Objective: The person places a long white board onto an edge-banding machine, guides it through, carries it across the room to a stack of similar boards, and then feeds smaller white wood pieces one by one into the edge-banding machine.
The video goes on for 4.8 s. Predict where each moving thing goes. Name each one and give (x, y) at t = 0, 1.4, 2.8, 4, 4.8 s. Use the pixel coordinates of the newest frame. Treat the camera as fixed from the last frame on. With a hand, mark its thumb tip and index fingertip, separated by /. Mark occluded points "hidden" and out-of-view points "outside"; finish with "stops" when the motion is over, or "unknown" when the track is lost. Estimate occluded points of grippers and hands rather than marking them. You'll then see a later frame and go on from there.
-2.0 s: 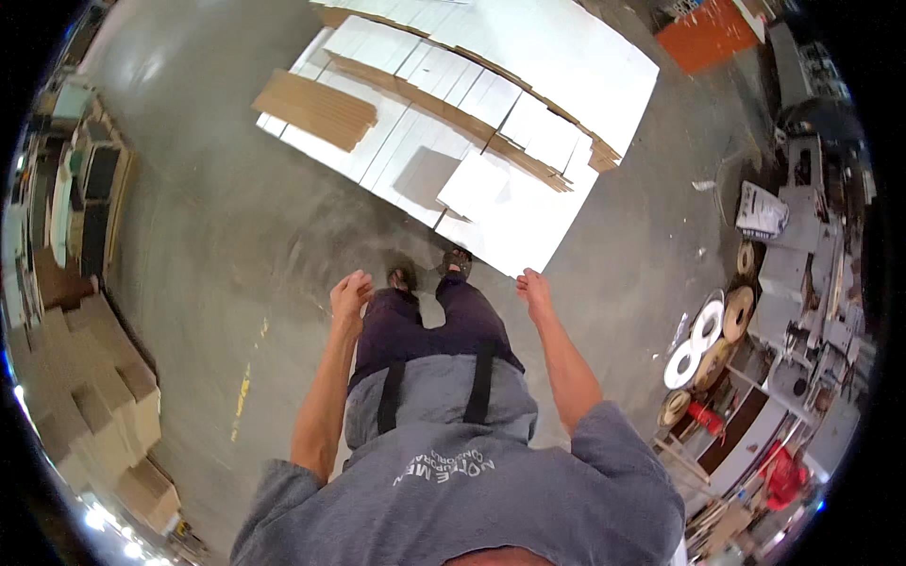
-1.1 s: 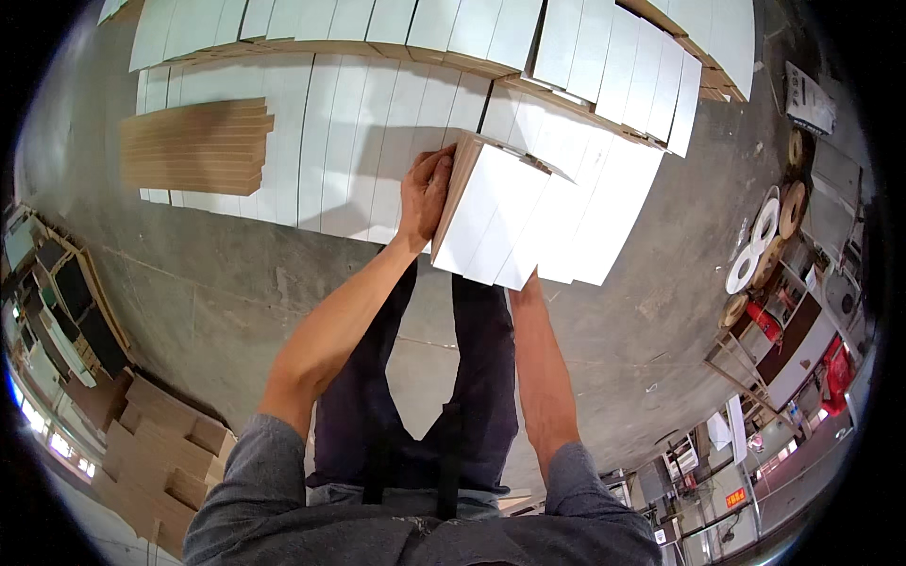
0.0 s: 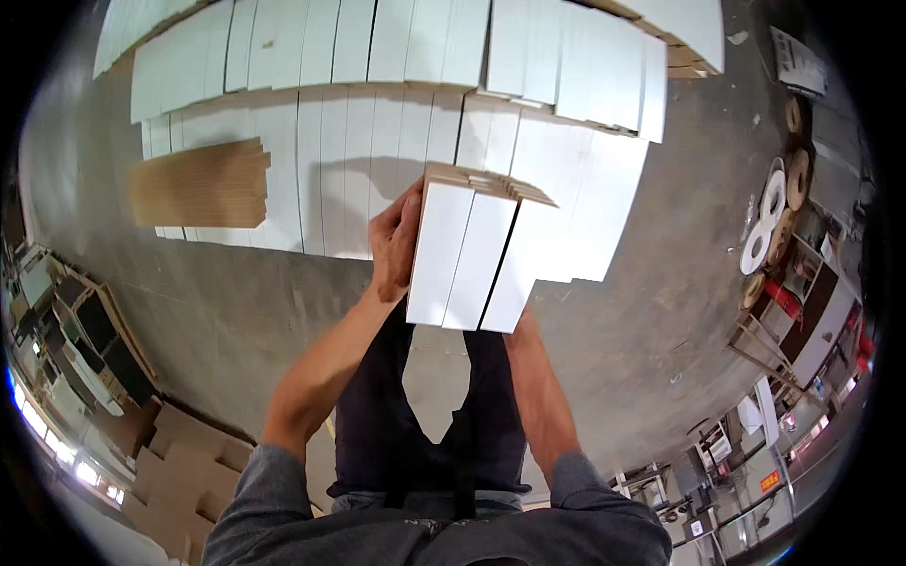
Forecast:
stack of short white boards: (474, 255) (702, 486) hidden hidden hidden
left hand: (416, 199)/(428, 186) (704, 448)/(701, 424) unknown
right hand: (509, 234)/(490, 225) (700, 448)/(693, 442) unknown

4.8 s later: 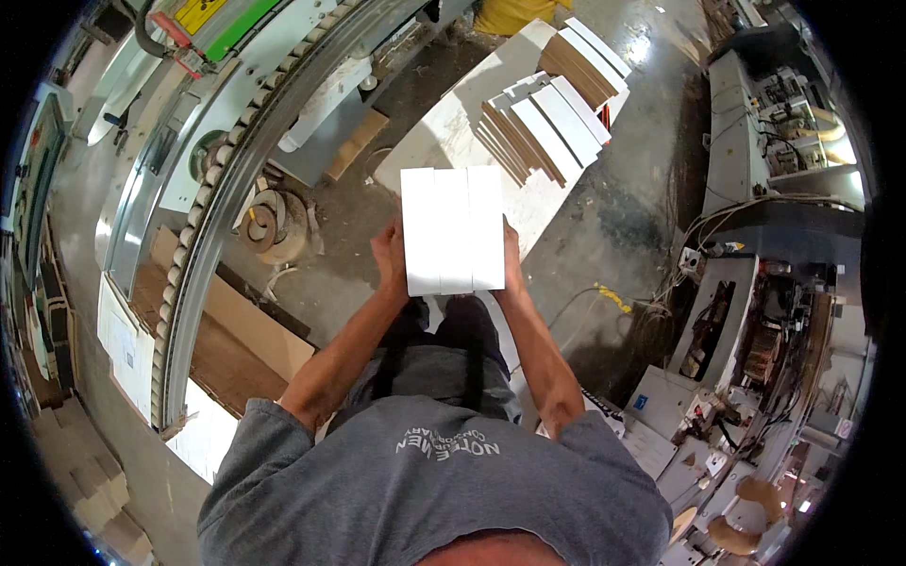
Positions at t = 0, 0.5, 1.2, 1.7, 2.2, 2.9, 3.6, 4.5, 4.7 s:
stack of short white boards: (453, 231) (464, 194) (461, 193) (451, 193) (473, 177) (492, 171) (497, 150) stops
left hand: (402, 217)/(417, 231) (417, 190)/(427, 196) (416, 203)/(415, 203) (413, 203)/(417, 200) (424, 195)/(426, 191) (442, 199)/(445, 191) (378, 396)/(376, 386) outside outside
right hand: (495, 214)/(475, 210) (483, 188)/(478, 176) (486, 191)/(486, 175) (494, 199)/(480, 192) (524, 196)/(517, 187) (541, 212)/(534, 204) (400, 349)/(395, 351) (331, 521)/(336, 516) (296, 542)/(302, 539)

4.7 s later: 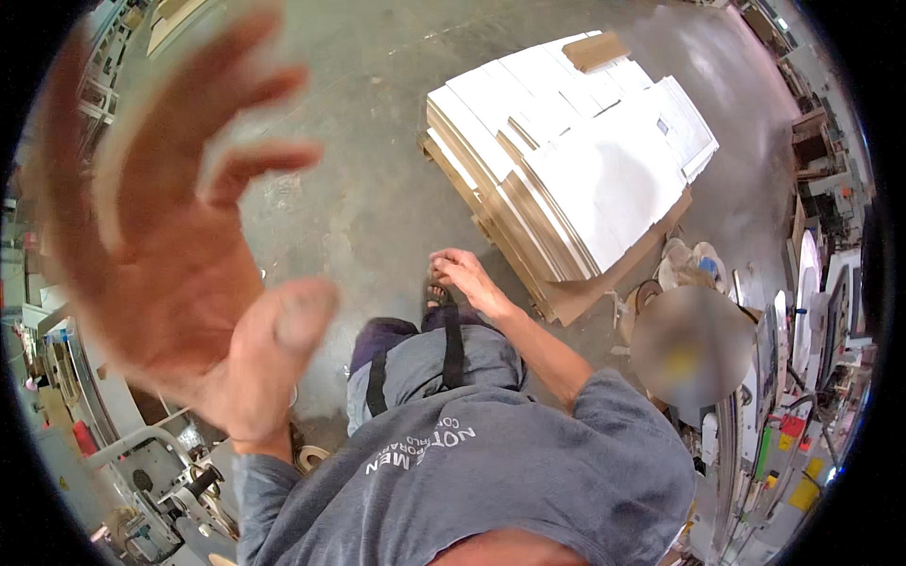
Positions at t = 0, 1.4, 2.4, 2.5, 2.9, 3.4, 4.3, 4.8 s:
single short white board: hidden hidden (516, 140) (516, 140) (515, 141) (494, 150) (514, 138) (506, 147)
left hand: (296, 265)/(156, 64) outside (484, 106)/(488, 110) (486, 107)/(491, 111) (499, 114)/(500, 120) (489, 116)/(489, 122) (501, 117)/(498, 119) (494, 115)/(490, 117)
right hand: (441, 260)/(433, 265) (466, 108)/(462, 110) (495, 132)/(488, 135) (504, 131)/(495, 135) (509, 132)/(502, 135) (489, 140)/(482, 141) (505, 126)/(495, 130) (498, 131)/(484, 136)

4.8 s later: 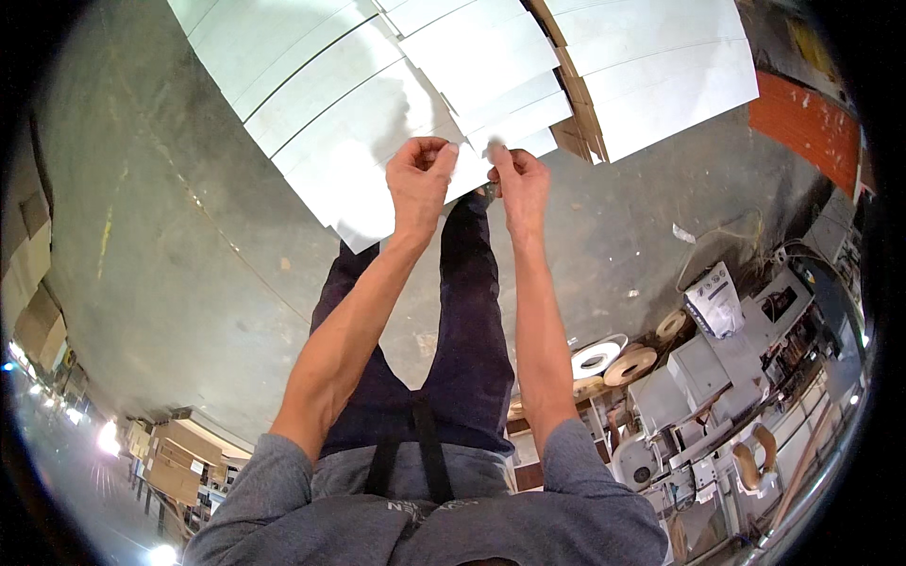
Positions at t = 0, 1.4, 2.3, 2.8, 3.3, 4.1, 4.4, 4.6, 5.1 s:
uneven stack of short white boards: (507, 98) (521, 106) (506, 105) (515, 105) (517, 106) (513, 113) (510, 120) (503, 118) (499, 121)
left hand: (455, 147)/(448, 148) (445, 126)/(438, 93) (442, 66)/(438, 79) (431, 108)/(434, 86) (436, 114)/(437, 89) (430, 110)/(443, 90) (428, 110)/(437, 113) (421, 95)/(429, 95) (435, 97)/(435, 104)
right hand: (495, 144)/(492, 166) (548, 143)/(524, 119) (541, 145)/(524, 120) (544, 145)/(523, 122) (545, 146)/(527, 124) (556, 132)/(538, 110) (553, 144)/(533, 126) stops

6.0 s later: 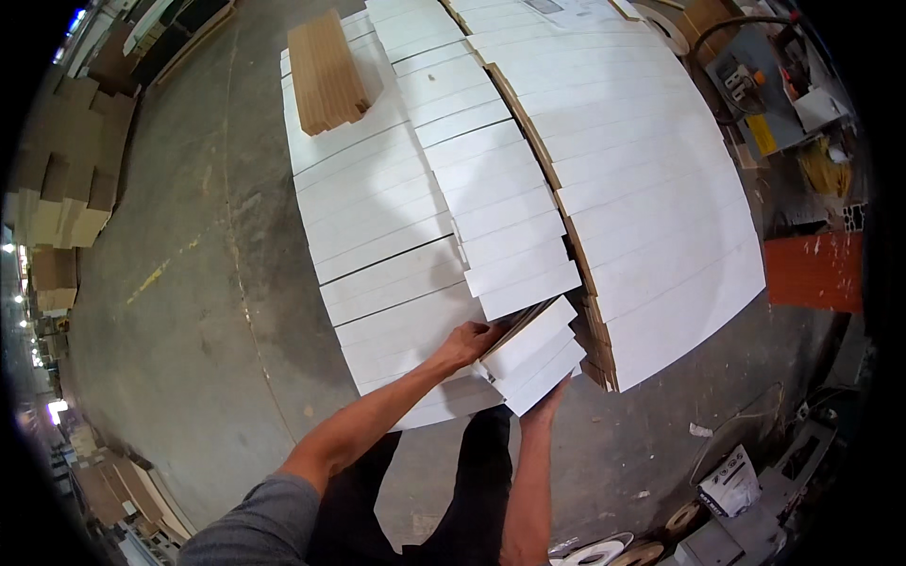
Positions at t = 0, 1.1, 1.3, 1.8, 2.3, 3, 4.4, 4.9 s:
uneven stack of short white boards: (534, 355) (505, 366) (502, 365) (462, 423) (402, 537) outside hidden hidden
left hand: (502, 324)/(493, 338) (483, 330)/(483, 338) (477, 325)/(481, 337) (430, 391)/(441, 379) (365, 522)/(390, 484) outside unknown
right hand: (574, 365)/(551, 347) (553, 373)/(526, 352) (551, 372)/(524, 356) (518, 424)/(491, 401) (464, 553)/(449, 513) outside unknown

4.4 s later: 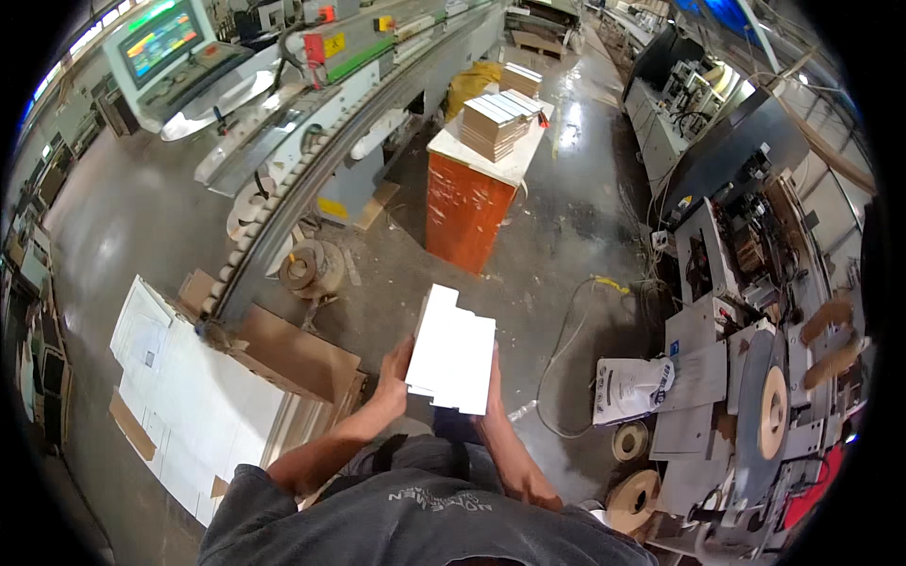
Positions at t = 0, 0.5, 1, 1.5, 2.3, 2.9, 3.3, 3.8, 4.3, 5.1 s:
uneven stack of short white boards: (452, 351) (492, 224) (494, 117) (495, 94) (498, 93) (496, 96) (497, 96) (497, 96) (495, 101) (502, 94)
left hand: (412, 342)/(425, 342) (464, 212)/(466, 216) (470, 107)/(473, 115) (473, 87)/(479, 96) (487, 88)/(488, 96) (478, 88)/(481, 101) (483, 89)/(484, 102) (477, 93)/(481, 104) (477, 93)/(484, 103) (483, 91)/(489, 97)
right hand: (496, 345)/(464, 338) (525, 208)/(496, 214) (519, 102)/(495, 116) (512, 80)/(491, 93) (512, 79)/(494, 92) (508, 80)/(490, 96) (509, 81)/(492, 96) (511, 77)/(493, 95) (505, 86)/(505, 109) (513, 82)/(503, 97)

